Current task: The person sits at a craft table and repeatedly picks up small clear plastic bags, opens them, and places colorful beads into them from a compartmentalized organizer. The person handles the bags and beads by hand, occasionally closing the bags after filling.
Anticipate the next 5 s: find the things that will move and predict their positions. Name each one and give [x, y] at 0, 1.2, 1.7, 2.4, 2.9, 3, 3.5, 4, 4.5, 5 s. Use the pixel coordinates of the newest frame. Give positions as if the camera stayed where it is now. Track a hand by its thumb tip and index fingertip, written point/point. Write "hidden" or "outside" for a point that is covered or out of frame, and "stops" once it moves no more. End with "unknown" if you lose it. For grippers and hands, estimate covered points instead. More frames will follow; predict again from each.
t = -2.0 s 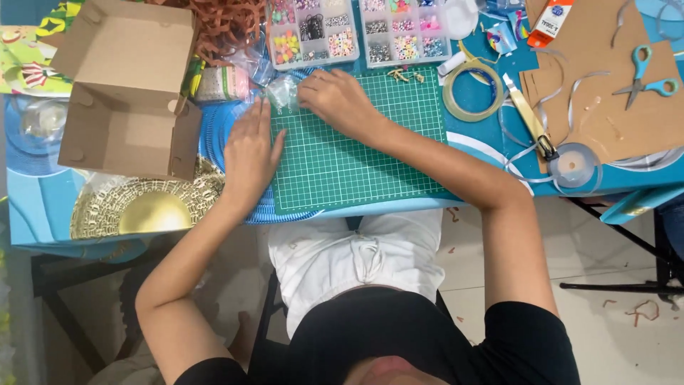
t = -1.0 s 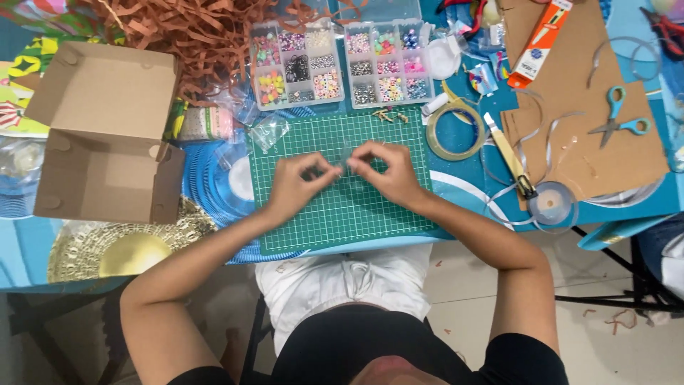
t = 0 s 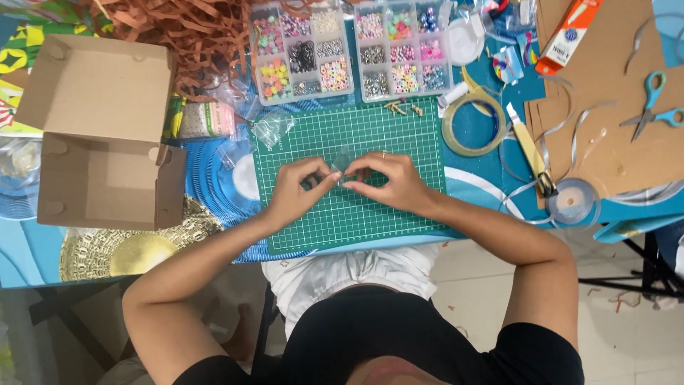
small clear plastic bag: [341, 166] [353, 184] [351, 185] [353, 201] [354, 199] [352, 196] [350, 199] [343, 194] [349, 200] [346, 189]
left hand: [341, 176]/[333, 180] [355, 198]/[352, 175] [351, 193]/[349, 178] [357, 212]/[359, 192] [353, 209]/[358, 192] [351, 208]/[355, 186] [352, 210]/[358, 190] [349, 208]/[348, 175] [350, 208]/[354, 190] [350, 203]/[350, 175]
right hand: [346, 182]/[346, 175] [352, 185]/[353, 189] [356, 184]/[359, 190] [361, 218]/[356, 204] [352, 216]/[354, 206] [352, 209]/[352, 203] [349, 217]/[356, 202] [350, 212]/[345, 199] [349, 216]/[351, 201] [319, 105]/[320, 102]

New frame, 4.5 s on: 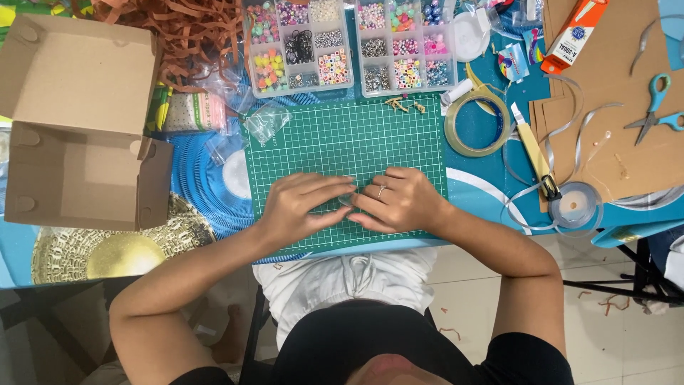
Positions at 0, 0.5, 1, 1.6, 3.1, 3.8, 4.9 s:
small clear plastic bag: [348, 199] [346, 187] [342, 183] [320, 158] [325, 161] [323, 156] [318, 156]
yellow bead: hidden hidden hidden [316, 121] [325, 162] [322, 158] hidden
left hand: [349, 207]/[354, 189] [350, 202]/[350, 172] [349, 201]/[346, 165] [330, 174]/[320, 141] [334, 176]/[326, 140] [332, 172]/[322, 138] [329, 168]/[319, 136]
right hand: [348, 217]/[350, 200] [318, 96]/[320, 93] [288, 53]/[286, 54] [311, 120]/[316, 118] [285, 51]/[289, 61] [294, 56]/[292, 51] [280, 57]/[295, 51]

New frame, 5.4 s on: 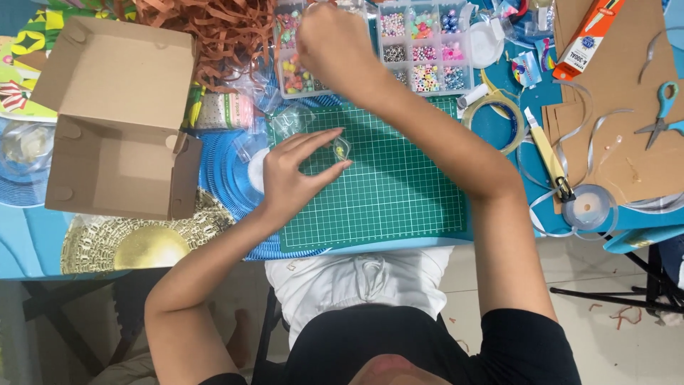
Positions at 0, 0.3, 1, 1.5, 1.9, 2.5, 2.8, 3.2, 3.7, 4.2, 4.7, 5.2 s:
small clear plastic bag: [340, 149] [335, 144] [340, 146] [339, 147] [331, 140] [334, 142] [346, 153] [341, 146] [339, 146] [343, 160] [350, 166] [349, 167]
yellow bead: hidden hidden hidden hidden hidden hidden hidden [298, 78] [339, 147] hidden hidden hidden
left hand: [350, 161]/[340, 131] [345, 158]/[334, 129] [349, 161]/[340, 130] [347, 161]/[344, 132] [342, 154]/[331, 124] [342, 157]/[333, 128] [354, 169]/[347, 137] [348, 162]/[341, 130] [348, 161]/[339, 128] [337, 157]/[346, 146] [351, 162]/[362, 158] [362, 186]/[365, 167]
right hand: [302, 45]/[321, 59] [338, 129]/[326, 119] [317, 51]/[323, 67] [307, 63]/[302, 67] [331, 89]/[327, 98] [324, 99]/[324, 106] [307, 51]/[297, 55] [301, 73]/[303, 73] [344, 138]/[339, 141] [344, 151]/[343, 142] [350, 151]/[354, 146] [348, 152]/[349, 149]

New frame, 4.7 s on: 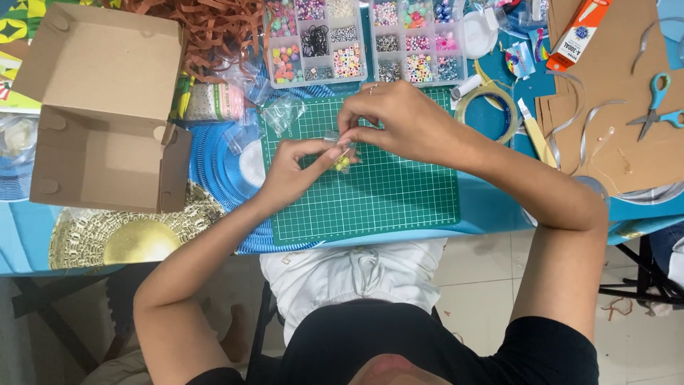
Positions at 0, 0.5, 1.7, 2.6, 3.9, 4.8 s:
small clear plastic bag: [342, 156] [341, 157] [350, 159] [258, 169] stops
small clear plastic bag: [282, 113] [282, 113] [282, 113] [269, 119] [359, 152] [353, 182]
left hand: [342, 152]/[354, 147] [354, 176]/[357, 157] [346, 148]/[357, 149] [225, 68]/[249, 77] [350, 167]/[347, 170] [350, 189]/[338, 197]
right hand: [342, 140]/[345, 135] [339, 140]/[339, 137] [362, 142]/[359, 146] [282, 126]/[274, 116] [364, 155]/[360, 144] [364, 188]/[359, 188]

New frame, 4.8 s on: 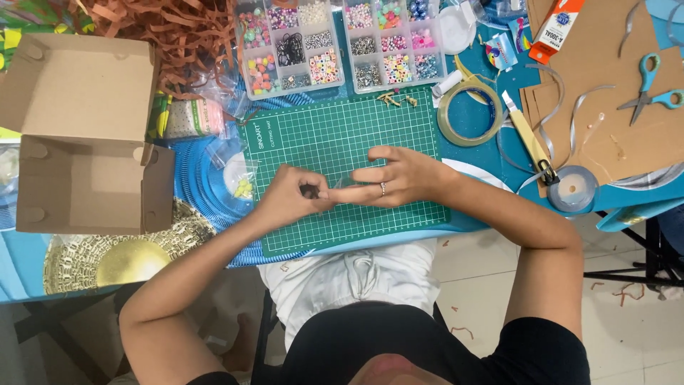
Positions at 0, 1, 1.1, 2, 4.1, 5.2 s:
small clear plastic bag: [337, 190] [335, 205] [336, 205] [339, 200] [330, 181] [330, 176]
left hand: [336, 197]/[324, 206] [342, 223]/[348, 190] [345, 223]/[349, 189] [347, 221]/[350, 191] [341, 200]/[337, 166] [341, 196]/[338, 161]
right hand: [349, 195]/[344, 196] [335, 199]/[335, 193] [337, 209]/[338, 196] [424, 0]/outside [423, 0]/[423, 0] outside

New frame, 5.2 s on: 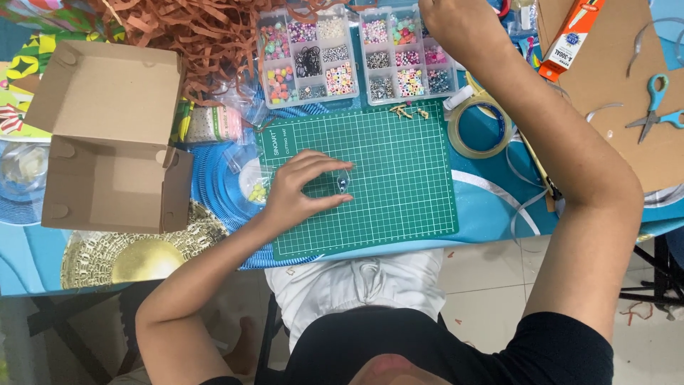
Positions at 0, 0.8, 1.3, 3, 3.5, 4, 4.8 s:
left hand: [351, 201]/[350, 168] [352, 199]/[350, 166] [350, 193]/[346, 159] [344, 188]/[346, 161] [325, 186]/[340, 154] [338, 196]/[342, 156] [342, 210]/[342, 171]
right hand: [462, 2]/outside [447, 25]/[433, 17] [408, 40]/[402, 34] [426, 19]/[441, 31] unknown

